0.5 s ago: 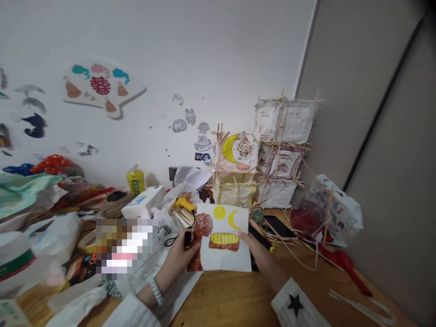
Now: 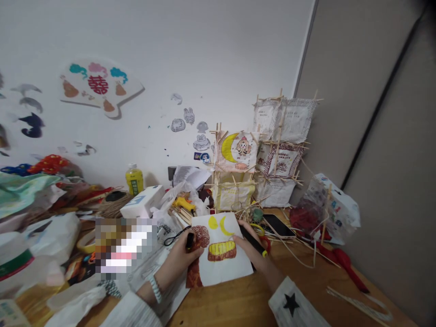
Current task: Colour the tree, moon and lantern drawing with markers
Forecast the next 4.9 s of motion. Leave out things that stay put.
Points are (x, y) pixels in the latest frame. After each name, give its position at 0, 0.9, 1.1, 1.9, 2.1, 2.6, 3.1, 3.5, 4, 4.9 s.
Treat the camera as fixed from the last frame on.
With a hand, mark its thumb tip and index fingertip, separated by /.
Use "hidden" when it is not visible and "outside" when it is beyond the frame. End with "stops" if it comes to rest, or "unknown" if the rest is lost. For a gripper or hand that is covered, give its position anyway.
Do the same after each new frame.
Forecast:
paper with tree, moon and lantern drawing: (219, 249) (216, 247) (217, 245) (215, 256) (219, 253) (214, 265) (216, 253) (215, 252) (209, 236) (205, 241)
black marker with yellow end: (252, 241) (243, 243) (247, 242) (239, 248) (254, 241) (238, 252) (240, 247) (243, 246) (241, 248) (236, 250)
black cap of yellow marker: (190, 241) (187, 241) (187, 240) (197, 247) (196, 246) (202, 248) (199, 244) (192, 242) (208, 248) (216, 263)
left hand: (201, 246)/(196, 240) (197, 236)/(192, 243) (197, 236)/(193, 242) (202, 240)/(204, 244) (201, 241)/(201, 246) (202, 242)/(204, 246) (203, 240)/(204, 246) (196, 236)/(197, 241) (209, 248)/(209, 249) (224, 268)/(225, 262)
right hand: (236, 235)/(236, 220) (231, 231)/(230, 228) (231, 230)/(229, 227) (226, 235)/(225, 234) (232, 230)/(231, 228) (226, 236)/(225, 234) (226, 235)/(225, 233) (232, 233)/(232, 229) unknown

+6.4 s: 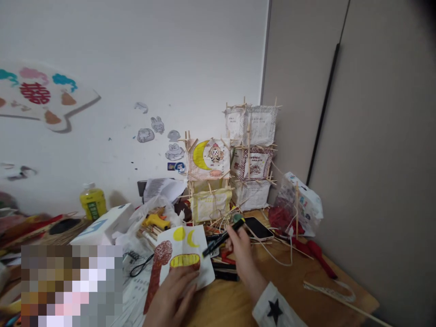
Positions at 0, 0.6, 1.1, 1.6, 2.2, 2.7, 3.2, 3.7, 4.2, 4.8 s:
paper with tree, moon and lantern drawing: (183, 260) (173, 248) (168, 247) (177, 257) (189, 289) (178, 281) stops
black marker with yellow end: (225, 237) (239, 217) (219, 232) stops
black marker with grey-blue tip: (217, 239) (217, 239) (211, 244) (219, 236) (200, 268) (209, 271) (207, 273) (208, 279) (206, 276) (198, 291)
black cap of grey-blue marker: hidden hidden hidden hidden (190, 271) (194, 284) (194, 287) (191, 294) (187, 295) (186, 305)
left hand: (197, 287)/(200, 271) (183, 273)/(187, 269) (157, 260)/(156, 256) (185, 280)/(184, 290) (184, 279)/(192, 265) (194, 291)/(198, 291) (197, 293)/(204, 294) (198, 295)/(206, 295) (200, 299)/(199, 271) (182, 292)/(197, 269)
right hand: (227, 227)/(227, 233) (232, 224)/(229, 214) (224, 242)/(219, 235) (227, 239)/(223, 238) (208, 261)/(206, 259) (201, 264)/(199, 279) (196, 272)/(196, 285) (201, 274)/(201, 287) (201, 269)/(201, 281) (195, 279)/(191, 299)

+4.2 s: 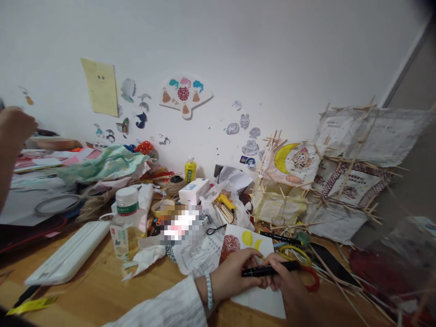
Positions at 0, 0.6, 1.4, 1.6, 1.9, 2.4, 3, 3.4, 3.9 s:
paper with tree, moon and lantern drawing: (251, 259) (251, 259) (251, 259) (251, 259) (251, 259) (251, 259) (251, 259) (257, 266) (259, 290)
black marker with grey-blue tip: (274, 269) (269, 277) (271, 268) (271, 267) (272, 267) (273, 268) (279, 263) (294, 271) outside
black cap of grey-blue marker: (251, 272) (254, 280) (249, 268) (248, 266) (249, 267) (248, 265) (258, 259) hidden hidden
left hand: (266, 285)/(265, 260) (257, 268)/(267, 257) (263, 272)/(255, 271) (262, 269)/(255, 271) (260, 275)/(254, 272) (254, 270)/(255, 251) (250, 257)/(255, 245) (239, 236)/(241, 229) (237, 245)/(234, 245)
right hand: (267, 260)/(263, 270) (262, 264)/(254, 279) (266, 255)/(260, 268) (264, 256)/(258, 267) (264, 258)/(257, 266) (263, 257)/(251, 262) (265, 256)/(252, 261) (278, 255)/(267, 248) (296, 324)/(281, 298)

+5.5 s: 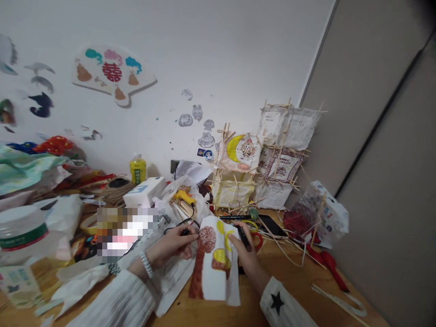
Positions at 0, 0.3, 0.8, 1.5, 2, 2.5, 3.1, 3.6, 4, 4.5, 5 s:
paper with tree, moon and lantern drawing: (215, 259) (196, 267) (186, 249) (199, 233) (204, 286) (198, 297) stops
black marker with grey-blue tip: (244, 238) (242, 269) (238, 232) (232, 243) (237, 240) (240, 236) (241, 239) stops
black cap of grey-blue marker: (185, 233) (177, 228) (177, 224) (177, 217) (200, 242) (204, 254) (209, 270) stops
left hand: (201, 234)/(194, 237) (186, 225)/(182, 230) (175, 215)/(174, 219) (189, 215)/(188, 209) (204, 245)/(208, 245) (213, 262)/(219, 259) (210, 269)/(218, 261) stops
right hand: (232, 236)/(233, 227) (231, 269)/(230, 248) (235, 224)/(228, 217) (227, 242)/(223, 229) (227, 238)/(227, 230) (233, 229)/(226, 226) (225, 238)/(226, 241) (224, 241)/(226, 247) stops

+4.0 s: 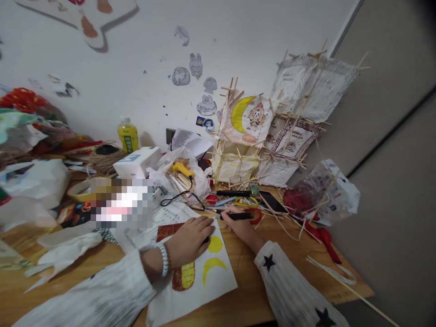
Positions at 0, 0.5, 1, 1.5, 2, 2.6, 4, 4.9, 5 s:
left hand: (207, 240)/(215, 231) (208, 241)/(215, 231) (208, 240)/(216, 231) (206, 238)/(213, 229) (207, 238)/(214, 228) (208, 238)/(214, 229) (210, 243)/(213, 239) stops

